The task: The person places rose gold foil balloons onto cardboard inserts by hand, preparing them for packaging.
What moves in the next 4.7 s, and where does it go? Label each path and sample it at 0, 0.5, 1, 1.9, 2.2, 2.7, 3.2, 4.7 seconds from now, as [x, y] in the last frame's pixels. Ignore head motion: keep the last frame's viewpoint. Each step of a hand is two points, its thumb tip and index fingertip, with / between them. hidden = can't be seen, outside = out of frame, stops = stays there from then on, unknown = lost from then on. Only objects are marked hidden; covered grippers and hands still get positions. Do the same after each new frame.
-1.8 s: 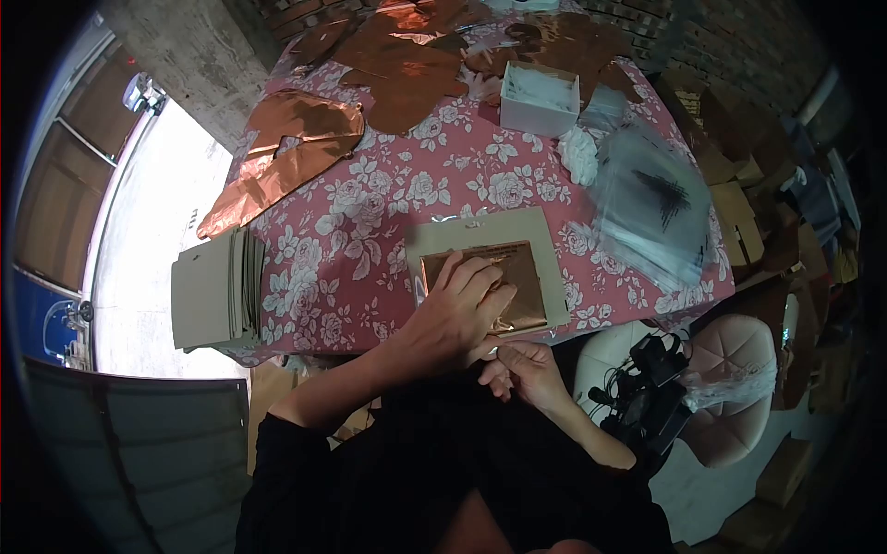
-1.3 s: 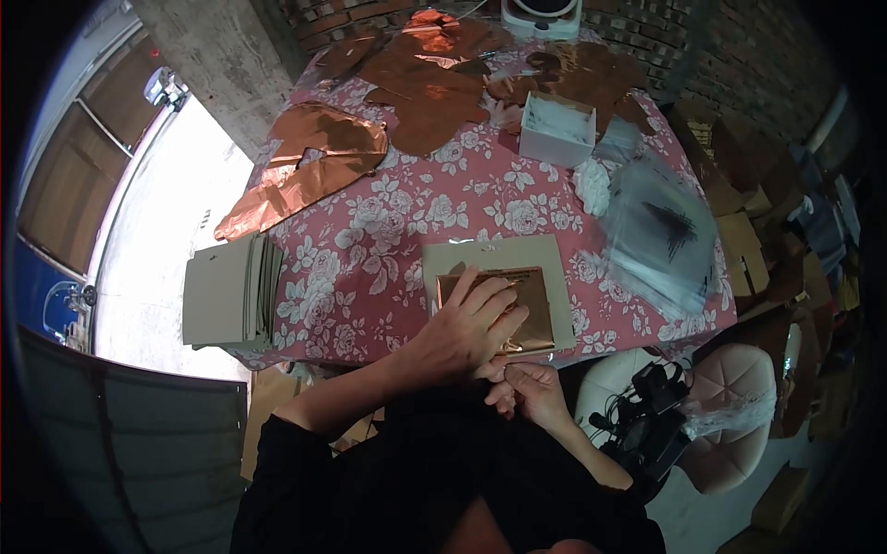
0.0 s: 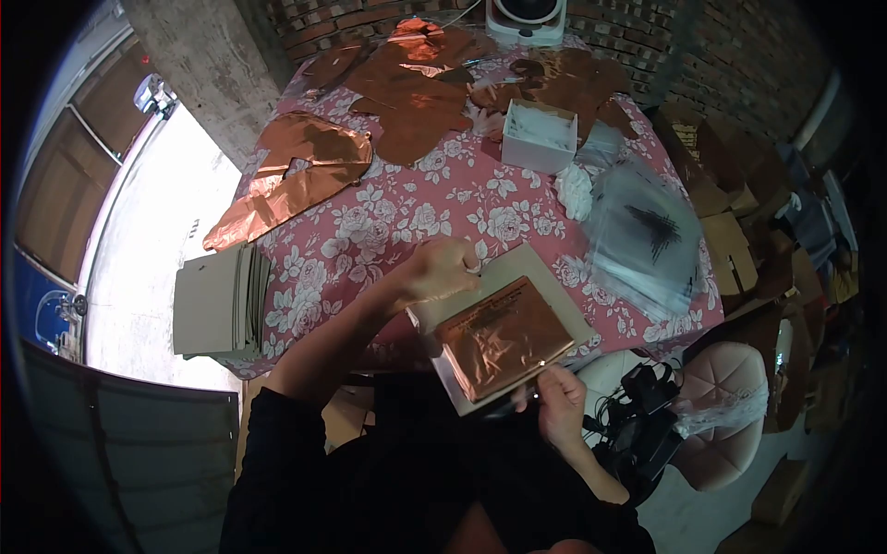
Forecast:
clear packet with cardboard insert and folded foil balloons: [499, 330] [500, 316] [492, 320] [502, 340] [486, 329] [470, 309] [464, 303] [451, 270]
left hand: [475, 285]/[469, 268] [444, 280]/[447, 287] [426, 297]/[454, 288] [436, 330]/[437, 333] [422, 304]/[430, 308] [452, 246]/[448, 217] [488, 368]/[510, 315] [447, 364]/[454, 316]
right hand: [547, 371]/[521, 376] [581, 337]/[563, 329] [574, 338]/[557, 325] [580, 347]/[566, 332] [569, 338]/[552, 326] [514, 356]/[496, 374] [499, 369]/[480, 382] [574, 165]/[574, 166]

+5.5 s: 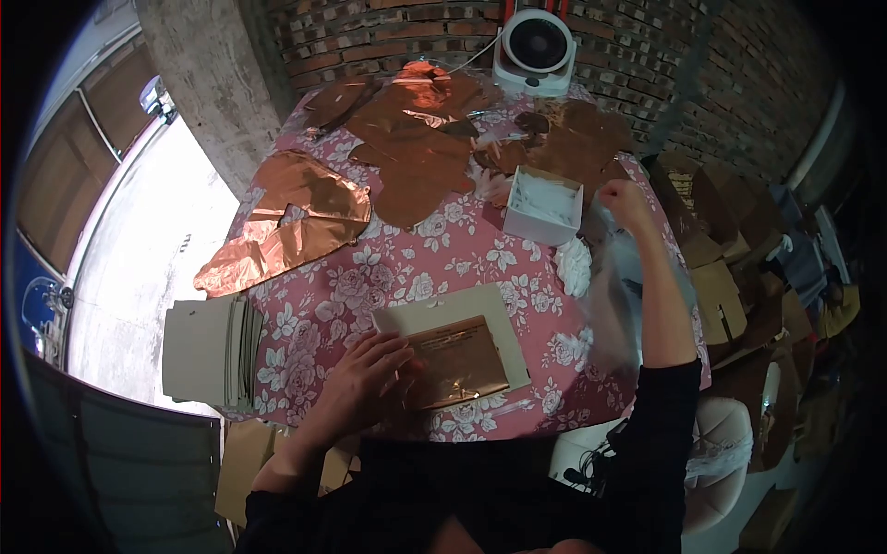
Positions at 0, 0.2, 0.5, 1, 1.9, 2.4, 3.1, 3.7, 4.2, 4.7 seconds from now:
clear packet with cardboard insert and folded foil balloons: [452, 349] [453, 346] [456, 345] [452, 348] [452, 350] [448, 352] [451, 363] [445, 417] [434, 413] [442, 407]
left hand: [404, 381]/[409, 351] [403, 378]/[409, 350] [405, 377]/[411, 349] [454, 396]/[461, 365] [497, 391]/[504, 339] [485, 372]/[505, 339] [487, 378]/[512, 336] [479, 366]/[464, 330] [447, 351]/[452, 345] [435, 336]/[443, 331]
right hand: [604, 198]/[601, 196] [591, 207]/[586, 201] [609, 218]/[614, 217] [634, 219]/[629, 232] [527, 397]/[543, 400] [529, 385]/[540, 381] [473, 470]/[466, 471] [491, 454]/[483, 457] [496, 423]/[494, 426] [516, 396]/[514, 412]

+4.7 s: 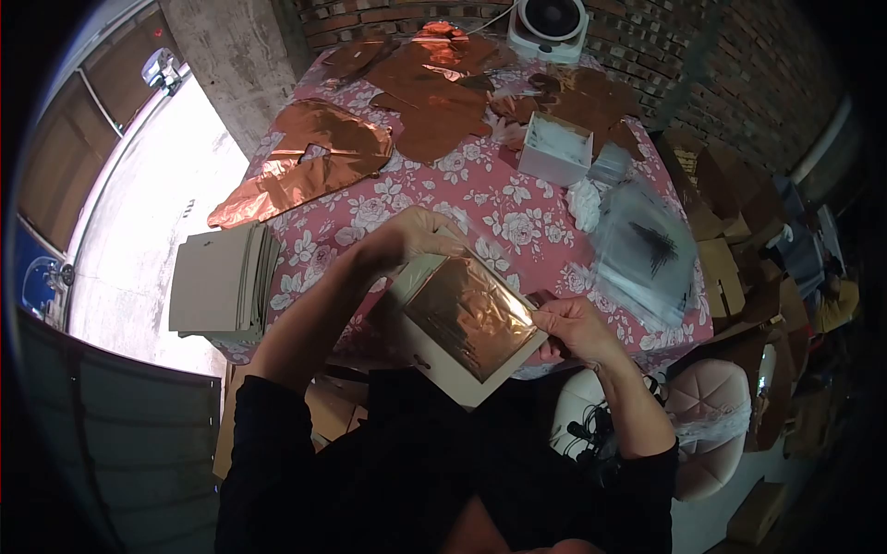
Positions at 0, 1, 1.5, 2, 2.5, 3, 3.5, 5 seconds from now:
clear packet with cardboard insert and folded foil balloons: [462, 323] [486, 342] [475, 324] [466, 354] [458, 362] [453, 362] [260, 417] hidden
left hand: [458, 250]/[465, 248] [503, 280]/[513, 270] [429, 255]/[439, 242] [423, 286]/[429, 275] [396, 303]/[400, 295] [399, 309]/[400, 284] [193, 417]/[184, 399] [382, 405]/[383, 406]
right hand: [535, 312]/[532, 331] [530, 255]/[531, 249] [674, 222]/[671, 226] [544, 306]/[519, 282] [553, 334]/[538, 338] [517, 318]/[515, 328] [530, 272]/[517, 271] [465, 349]/[433, 336]

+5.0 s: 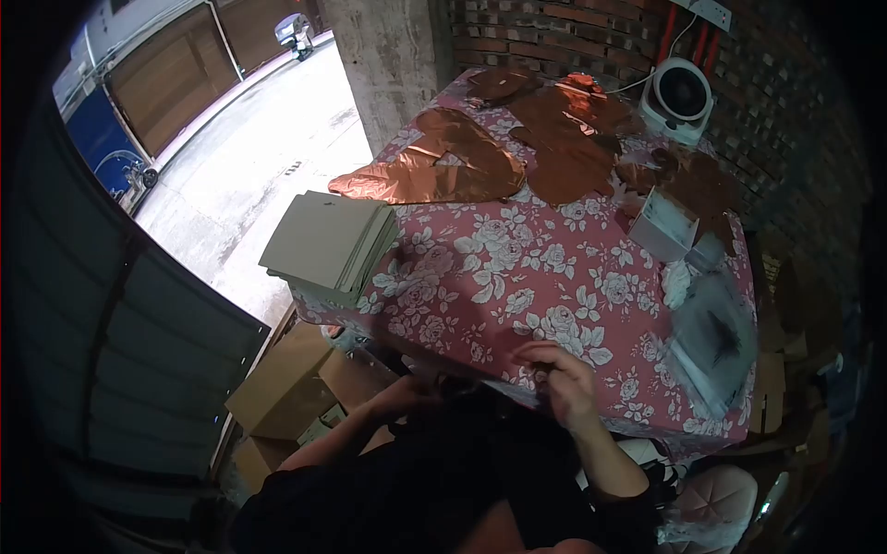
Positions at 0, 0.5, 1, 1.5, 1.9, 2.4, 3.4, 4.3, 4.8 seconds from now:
rose gold letter A foil balloon: [446, 166] [446, 166] [446, 166] [446, 166] [446, 166] [443, 163] [519, 98] [470, 302] [512, 288]
left hand: [439, 406]/[437, 407] [374, 371]/[380, 365] [311, 244]/[308, 235] [464, 202]/[462, 193] [472, 202]/[472, 196] [467, 185]/[463, 188] [535, 17]/[547, 9] [531, 219]/[523, 219] [551, 210]/[541, 211]
right hand: [551, 373]/[526, 354] [554, 383]/[536, 388] [560, 346]/[544, 351] [558, 321]/[546, 333] [555, 324]/[544, 332] [553, 325]/[543, 332] [584, 279]/[616, 233] [626, 342]/[620, 310] [567, 330]/[562, 279]

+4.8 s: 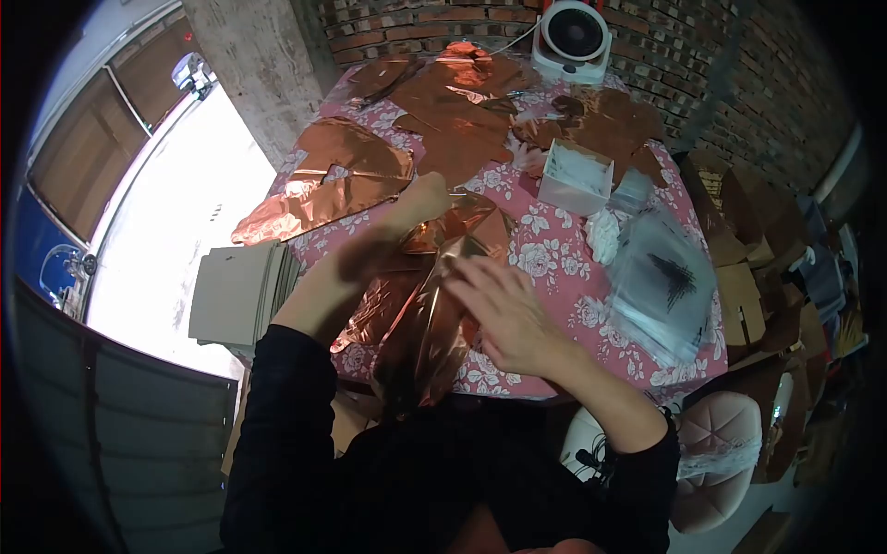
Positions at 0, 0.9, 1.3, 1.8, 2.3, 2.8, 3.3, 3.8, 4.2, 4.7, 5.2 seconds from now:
rose gold letter A foil balloon: [423, 291] [445, 294] [465, 293] stops
left hand: [445, 197]/[436, 200] [428, 314]/[429, 252] [432, 328]/[436, 261] [433, 246]/[425, 241] [414, 161]/[415, 165] [436, 153]/[428, 154] [435, 148]/[429, 148] [447, 145]/[440, 144] [433, 111]/[440, 125] [451, 155]/[449, 149] [437, 144]/[435, 138]
right hand: [481, 328]/[454, 280] [507, 370]/[501, 327] [541, 303]/[542, 282] [481, 250]/[483, 212] [482, 198]/[480, 182] [460, 193]/[469, 180] [455, 194]/[468, 177] [455, 190]/[470, 170] [476, 143]/[484, 146] [489, 136]/[491, 148] [492, 131]/[493, 141]

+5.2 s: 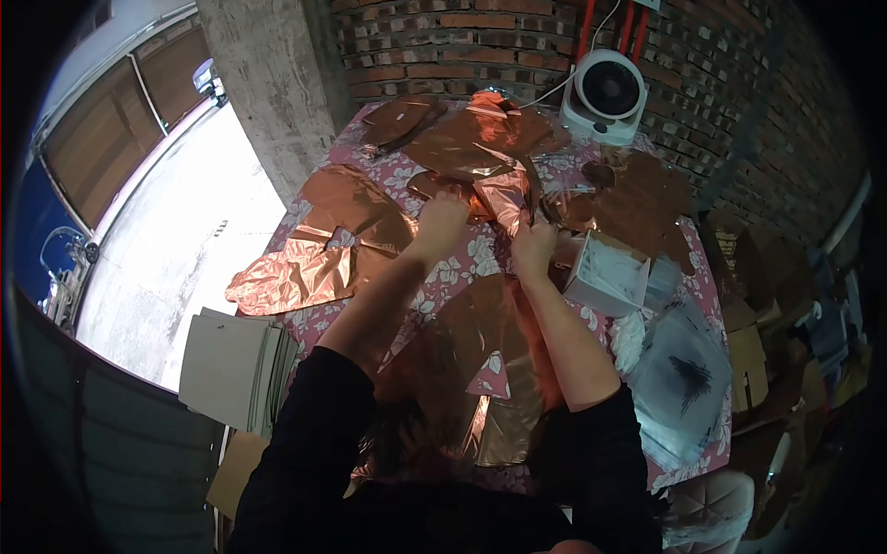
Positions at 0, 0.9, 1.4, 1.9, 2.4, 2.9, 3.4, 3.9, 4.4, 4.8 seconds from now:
smaller rose gold foil balloon: [488, 194] [477, 184] [432, 174] [393, 174] [455, 264] [477, 423] [479, 445] [478, 442] [491, 431] [497, 439]
left hand: [456, 216]/[455, 209] [435, 189]/[436, 188] [388, 163]/[386, 164] [343, 114]/[347, 109] [372, 226]/[376, 217] [395, 480]/[403, 460] [432, 503]/[438, 427] [463, 506]/[457, 466] [438, 432]/[421, 432] [467, 441]/[448, 436]
right hand: [521, 211]/[520, 220] [506, 219]/[506, 217] [475, 237]/[480, 235] [476, 249]/[485, 229] [482, 285]/[452, 289] [533, 381]/[539, 347] [547, 393]/[547, 372] [543, 405]/[539, 386] [594, 399]/[599, 372] [513, 456]/[532, 433]

